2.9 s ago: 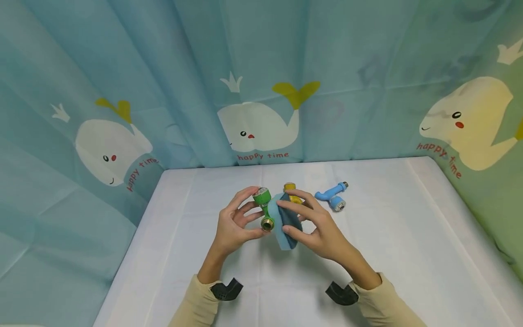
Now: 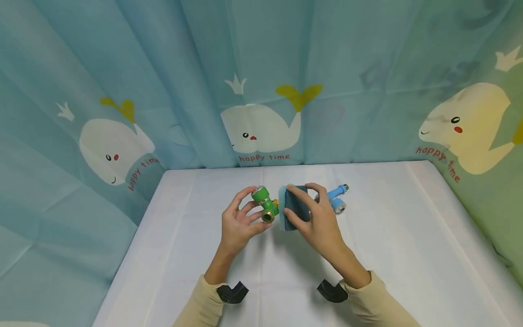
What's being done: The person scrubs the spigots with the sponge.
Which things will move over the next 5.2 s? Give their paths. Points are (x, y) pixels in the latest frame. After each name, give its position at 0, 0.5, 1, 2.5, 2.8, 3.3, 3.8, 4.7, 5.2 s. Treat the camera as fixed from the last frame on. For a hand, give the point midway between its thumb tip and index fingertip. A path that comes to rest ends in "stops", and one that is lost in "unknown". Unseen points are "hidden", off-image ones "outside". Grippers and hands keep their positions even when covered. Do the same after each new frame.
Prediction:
green spigot: (266, 204) (270, 213) (271, 218) (266, 207) (268, 214) (267, 215) (267, 212) (264, 207) (260, 207)
blue sponge: (293, 208) (288, 214) (289, 212) (285, 221) (289, 213) (287, 209) (286, 213) (293, 214) (302, 215)
left hand: (263, 205) (267, 211) (268, 216) (267, 214) (267, 215) (263, 214) (264, 212) (259, 207) (254, 201)
right hand: (284, 201) (283, 209) (282, 213) (280, 227) (282, 218) (281, 219) (282, 208) (288, 208) (298, 209)

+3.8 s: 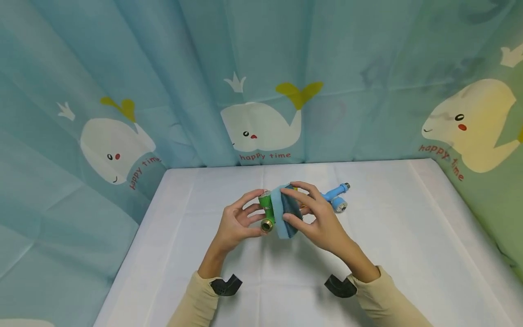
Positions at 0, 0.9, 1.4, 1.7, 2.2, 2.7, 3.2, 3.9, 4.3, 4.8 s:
green spigot: (267, 211) (264, 206) (259, 206) (257, 208) (250, 204) (243, 201) (245, 197) stops
blue sponge: (286, 212) (293, 213) (302, 214) (304, 214) (309, 219) (325, 216) (334, 215) (340, 218) stops
left hand: (264, 211) (258, 206) (254, 200) (258, 205) (252, 205) (246, 199) (248, 195) (243, 193) stops
right hand: (281, 207) (288, 207) (298, 208) (300, 208) (305, 212) (322, 209) (332, 209) (336, 211) stops

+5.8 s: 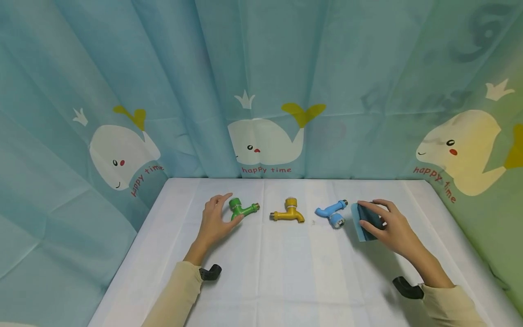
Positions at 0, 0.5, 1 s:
blue sponge: (367, 222) (378, 217) (377, 215)
right hand: (361, 215) (372, 208) (371, 207)

